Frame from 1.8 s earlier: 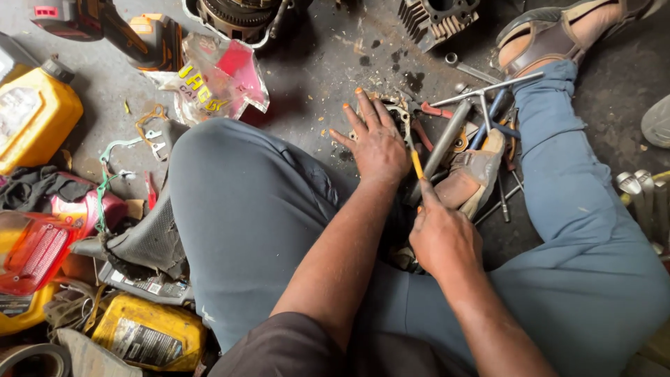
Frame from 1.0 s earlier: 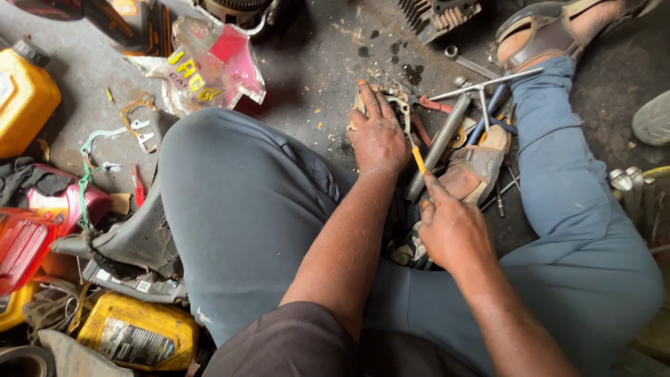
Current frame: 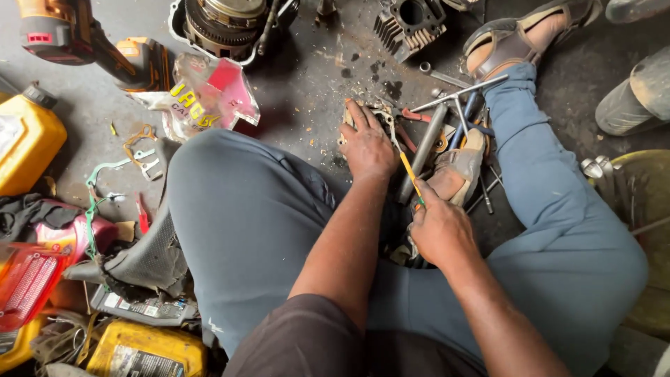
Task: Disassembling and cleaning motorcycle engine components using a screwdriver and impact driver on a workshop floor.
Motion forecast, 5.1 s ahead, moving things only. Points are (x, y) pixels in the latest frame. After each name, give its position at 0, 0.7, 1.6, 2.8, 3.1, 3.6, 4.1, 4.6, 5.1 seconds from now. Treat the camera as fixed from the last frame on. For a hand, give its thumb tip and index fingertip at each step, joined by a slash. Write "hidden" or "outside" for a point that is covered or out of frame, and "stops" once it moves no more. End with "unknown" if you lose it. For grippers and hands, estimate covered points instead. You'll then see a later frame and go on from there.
yellow-shaft screwdriver with green handle: (411, 175) (418, 176) (419, 169) (421, 171) (419, 174) (420, 172) (419, 172) (421, 165) (416, 171)
left hand: (391, 132)/(359, 107) (412, 146)/(369, 105) (387, 136)/(370, 108) (392, 136)/(371, 105) (389, 135)/(370, 104) (396, 141)/(370, 106) (399, 140)/(371, 104) (387, 135)/(368, 107) (396, 139)/(367, 104)
right hand: (421, 209)/(420, 179) (427, 209)/(427, 181) (430, 203)/(426, 175) (430, 202)/(429, 174) (428, 205)/(426, 179) (430, 201)/(428, 174) (428, 201)/(426, 178) (428, 192)/(426, 168) (426, 209)/(428, 180)

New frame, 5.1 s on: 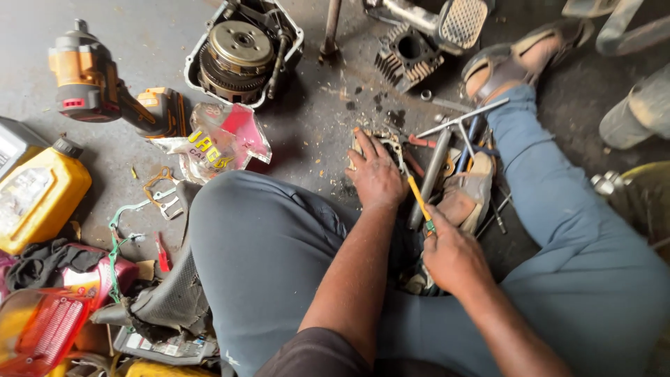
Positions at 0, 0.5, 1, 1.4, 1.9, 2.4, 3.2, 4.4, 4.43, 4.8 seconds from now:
yellow-shaft screwdriver with green handle: (418, 196) (414, 192) (416, 178) (417, 185) (418, 181) (416, 190) (416, 181) (415, 176) (415, 175) (419, 183)
left hand: (396, 166)/(366, 136) (394, 167)/(367, 138) (404, 159)/(367, 136) (398, 165)/(367, 136) (407, 156)/(371, 135) (406, 166)/(372, 136) (397, 159)/(373, 132) stops
right hand: (430, 233)/(431, 204) (423, 223)/(421, 197) (424, 199)/(425, 179) (430, 218)/(425, 192) (428, 209)/(427, 185) (427, 223)/(423, 197) (422, 206)/(420, 184) (421, 203)/(420, 176) (421, 202)/(420, 178) (425, 212)/(426, 190)

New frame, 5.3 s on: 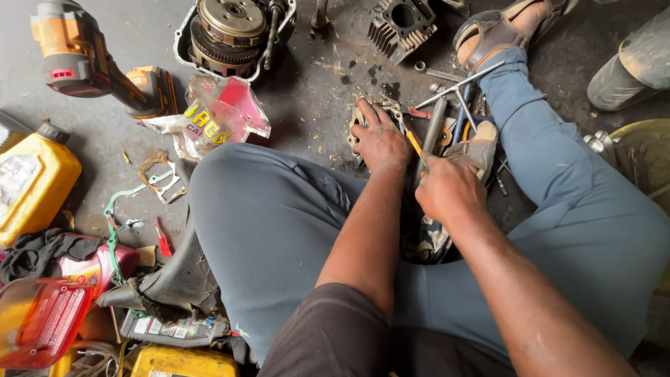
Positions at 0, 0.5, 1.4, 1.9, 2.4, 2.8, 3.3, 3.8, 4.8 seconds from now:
yellow-shaft screwdriver with green handle: (419, 151) (416, 152) (425, 152) (426, 147) (520, 154) (506, 150) (479, 157) (479, 160) (449, 221)
dirty cream and dark rag: (433, 239) (433, 239) (433, 239) (433, 239) (469, 221) (468, 135) (447, 143) (428, 149) (437, 196)
left hand: (389, 131)/(370, 104) (389, 135)/(370, 108) (397, 136)/(372, 107) (397, 139)/(374, 107) (448, 215)/(442, 204) (410, 151)/(405, 129) (382, 159)/(357, 140) (442, 198)/(428, 191) (385, 176)/(377, 170)
right hand: (427, 178)/(425, 154) (421, 173)/(420, 155) (441, 180)/(431, 157) (441, 173)/(428, 151) (518, 176)/(507, 169) (506, 170)/(496, 169) (486, 175)/(472, 175) (489, 179)/(476, 165) (474, 232)/(451, 224)

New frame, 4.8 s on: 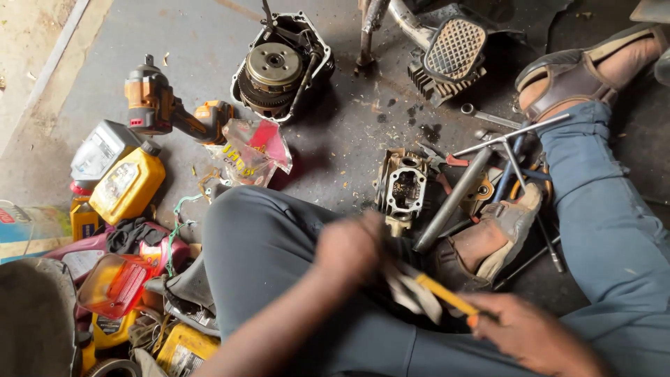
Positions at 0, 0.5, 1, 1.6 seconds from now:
yellow-shaft screwdriver with green handle: (448, 296) (427, 304) (447, 253) (427, 250)
dirty cream and dark rag: (403, 283) (392, 277) (379, 253) (368, 270)
left hand: (374, 237)/(370, 228) (392, 243)/(384, 235) (388, 217)/(383, 206) (419, 254)/(417, 229)
right hand: (468, 322)/(455, 299) (442, 335)/(421, 294) (457, 288)/(457, 257) (440, 278)/(436, 248)

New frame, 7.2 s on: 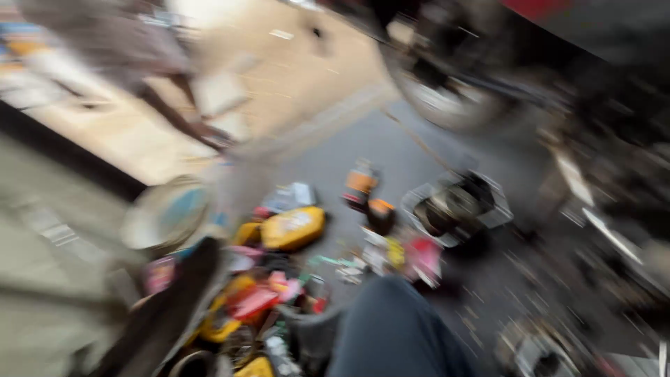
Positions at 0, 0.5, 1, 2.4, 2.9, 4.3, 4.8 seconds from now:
right hand: outside/(560, 346) outside outside outside outside outside outside

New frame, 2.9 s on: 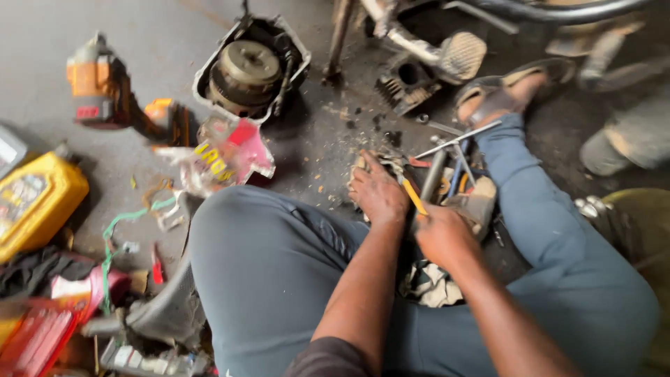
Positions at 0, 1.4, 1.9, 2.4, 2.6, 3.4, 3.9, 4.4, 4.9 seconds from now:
left hand: (399, 178)/(359, 153) (395, 179)/(359, 155) (386, 180)/(359, 154) (393, 176)/(359, 150) (396, 172)/(358, 148) (388, 174)/(359, 152) (384, 174)/(359, 152) (397, 175)/(360, 149) (389, 175)/(361, 148)

